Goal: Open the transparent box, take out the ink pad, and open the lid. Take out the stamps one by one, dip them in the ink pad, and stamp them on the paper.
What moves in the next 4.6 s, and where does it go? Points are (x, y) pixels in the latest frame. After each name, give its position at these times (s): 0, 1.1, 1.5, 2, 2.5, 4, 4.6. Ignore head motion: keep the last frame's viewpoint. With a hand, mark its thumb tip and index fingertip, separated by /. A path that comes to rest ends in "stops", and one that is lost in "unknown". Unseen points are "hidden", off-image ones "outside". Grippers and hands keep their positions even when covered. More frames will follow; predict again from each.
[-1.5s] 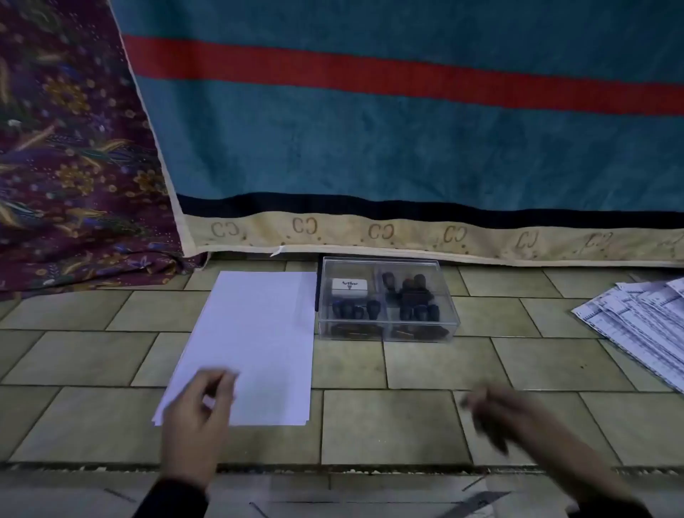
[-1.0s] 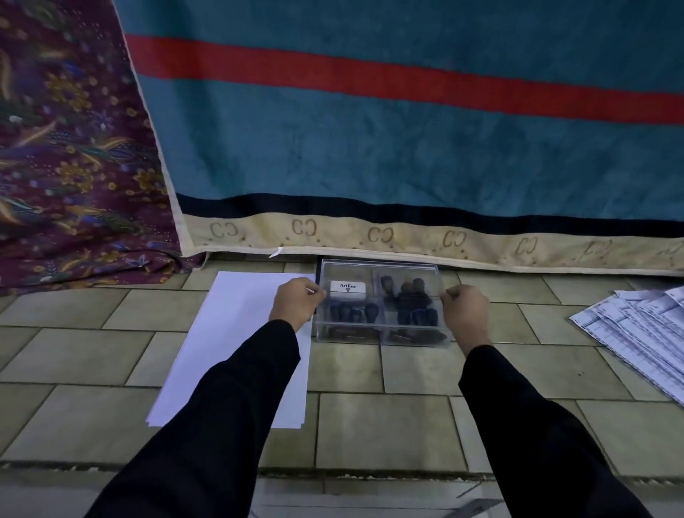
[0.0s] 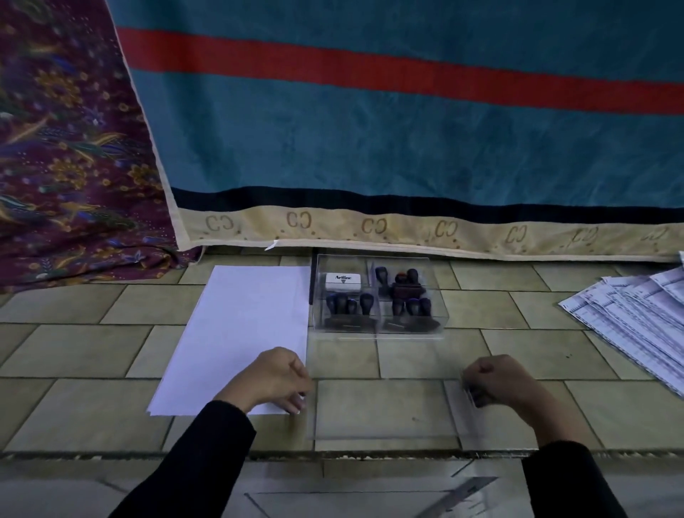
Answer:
ink pad with white lid: (343, 281) (343, 281) (337, 279) (337, 277) (337, 289) (328, 360) (327, 363)
left hand: (305, 389)/(305, 385) (288, 330)/(289, 320) (288, 330)/(290, 320) (289, 328)/(291, 320) (269, 317)/(274, 305) (331, 393)/(311, 318) (331, 393)/(316, 325)
right hand: (466, 386)/(469, 391) (354, 271)/(355, 271) (342, 273)/(348, 277) (347, 276)/(345, 267) (349, 284)/(346, 266) (343, 330)/(342, 316) (352, 293)/(352, 293)

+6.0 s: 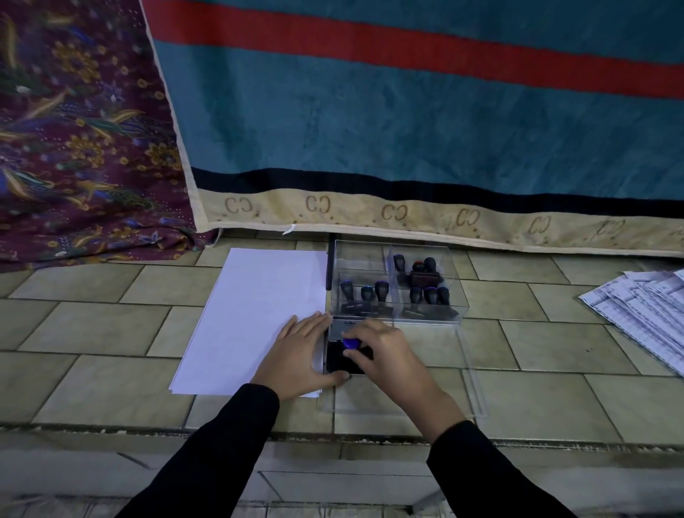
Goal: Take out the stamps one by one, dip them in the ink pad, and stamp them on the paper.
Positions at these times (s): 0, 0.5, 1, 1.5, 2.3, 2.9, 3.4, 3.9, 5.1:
black stamp with indigo top: (351, 346) (351, 346) (311, 356) (307, 361) (304, 375) (308, 363) (370, 252) (365, 266) (365, 266)
black stamp with blue top: (347, 290) (347, 290) (347, 290) (347, 290) (347, 290) (347, 290) (347, 290) (347, 290) (358, 273)
left hand: (349, 373)/(332, 312) (313, 324)/(328, 310) (268, 326)/(260, 304) (266, 333)/(257, 307) (265, 333)/(257, 308) (272, 331)/(254, 317) (274, 328)/(254, 315) (274, 328)/(255, 313) (266, 304)/(260, 293)
right hand: (344, 350)/(341, 332) (345, 349)/(344, 333) (307, 358)/(304, 338) (303, 363)/(300, 343) (296, 378)/(295, 362) (303, 367)/(300, 348) (372, 248)/(374, 243) (378, 259)/(367, 247) (359, 275)/(358, 261)

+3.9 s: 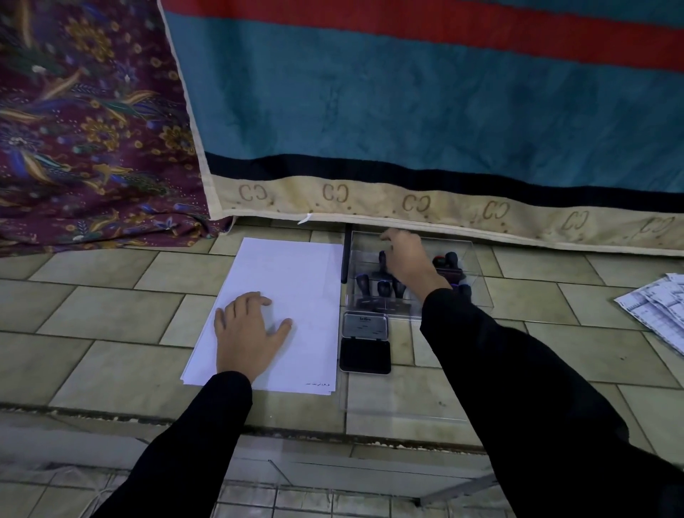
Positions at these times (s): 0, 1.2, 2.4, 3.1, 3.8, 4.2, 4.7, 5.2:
black stamp with blue top: (363, 284) (376, 269) (367, 345) (313, 361) (314, 367) (336, 295) (372, 249) (368, 257)
left hand: (286, 321)/(267, 304) (279, 297)/(273, 285) (341, 350)/(339, 320) (276, 316)/(276, 296) stops
right hand: (397, 253)/(385, 240) (377, 270)/(377, 255) (363, 347)/(360, 328) (312, 362)/(305, 342) (314, 366)/(313, 355) (338, 291)/(341, 265) (377, 248)/(378, 235) (381, 250)/(376, 245)

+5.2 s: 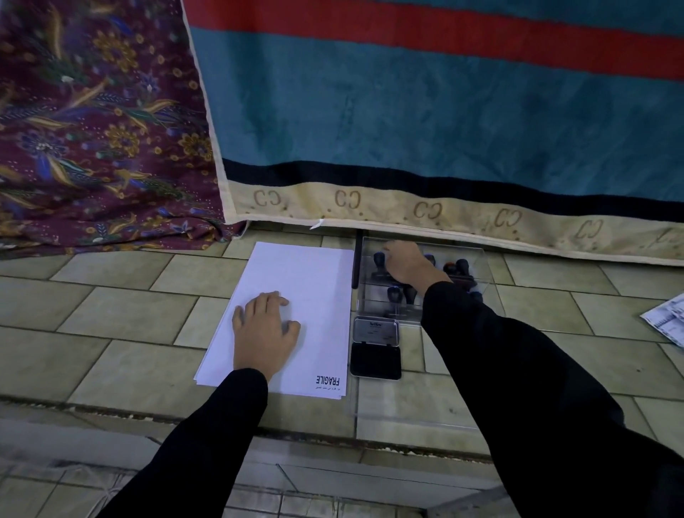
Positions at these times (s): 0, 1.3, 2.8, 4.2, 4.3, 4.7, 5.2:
black stamp with light blue top: (394, 295) (393, 288) (337, 347) (333, 350) (346, 315) (399, 244) (394, 256)
left hand: (287, 323)/(284, 305) (339, 336)/(339, 316) (304, 320)/(306, 303) stops
right hand: (392, 256)/(387, 251) (392, 286)/(394, 273) (332, 348)/(336, 332) (330, 349)/(331, 334) (341, 320)/(344, 306) (395, 244)/(399, 239) (400, 251)/(399, 245)

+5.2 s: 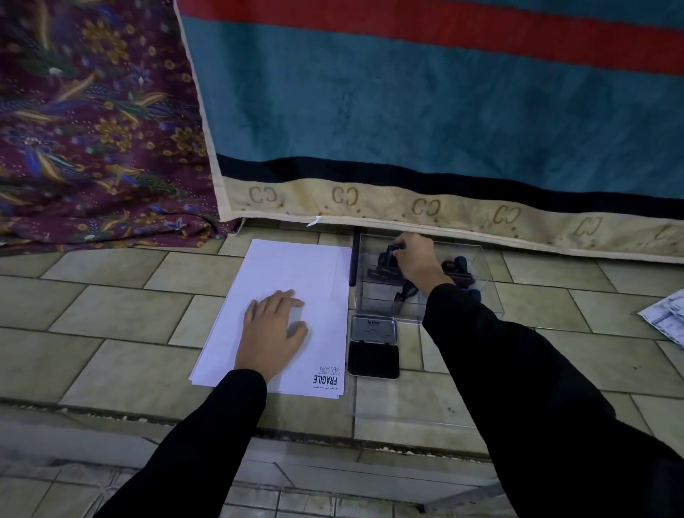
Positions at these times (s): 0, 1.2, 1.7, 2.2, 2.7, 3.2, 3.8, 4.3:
black stamp with purple top: (408, 290) (399, 293) (401, 299) (396, 295) (387, 301) (380, 339) (375, 343) (335, 337)
left hand: (300, 321)/(302, 303) (286, 305)/(292, 290) (291, 310)/(300, 301) (303, 312)/(309, 301) (363, 376)/(358, 323) (361, 372)/(356, 324) (357, 357)/(357, 318) (307, 318)/(303, 297)
right hand: (398, 249)/(397, 242) (410, 290)/(388, 284) (418, 283)/(395, 281) (412, 288)/(401, 292) (384, 312)/(384, 295) (371, 347)/(374, 329) (366, 349)/(365, 334) (327, 341)/(324, 322)

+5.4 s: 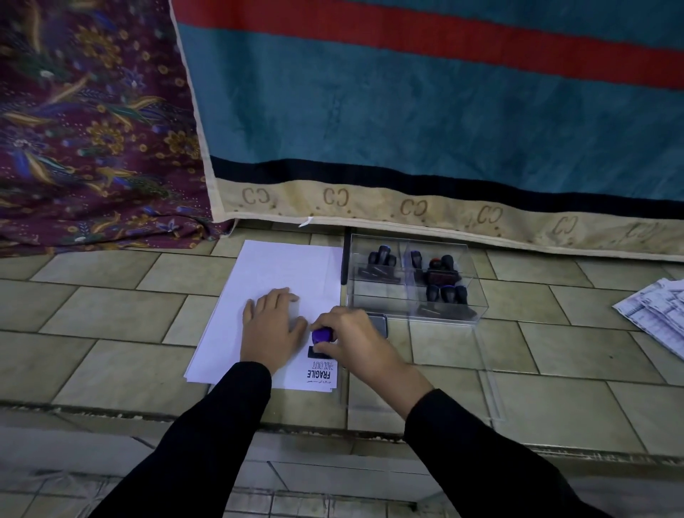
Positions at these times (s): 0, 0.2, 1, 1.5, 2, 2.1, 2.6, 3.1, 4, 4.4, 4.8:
black stamp with purple top: (322, 340) (347, 272) (362, 248) (357, 256) stops
black stamp with blue top: (433, 294) (433, 294) (433, 294) (433, 294) (432, 292) (431, 291) (385, 303) (368, 341) (328, 323) (322, 330) (324, 334)
left hand: (299, 316)/(295, 298) (299, 315)/(295, 298) (299, 317)/(297, 298) (298, 316)/(296, 297) (294, 312)/(291, 290) (288, 308)/(290, 286) (350, 351)/(344, 314) (359, 368)/(352, 328) (294, 307)/(291, 291) stops
right hand: (317, 344)/(312, 330) (341, 281)/(347, 257) (365, 242)/(364, 242) (417, 248)/(403, 250) (432, 286)/(430, 282) (428, 287)/(426, 282) (378, 308)/(376, 287) (361, 344)/(363, 333) (322, 327)/(322, 312) (319, 332)/(316, 316) (318, 338)/(319, 326)

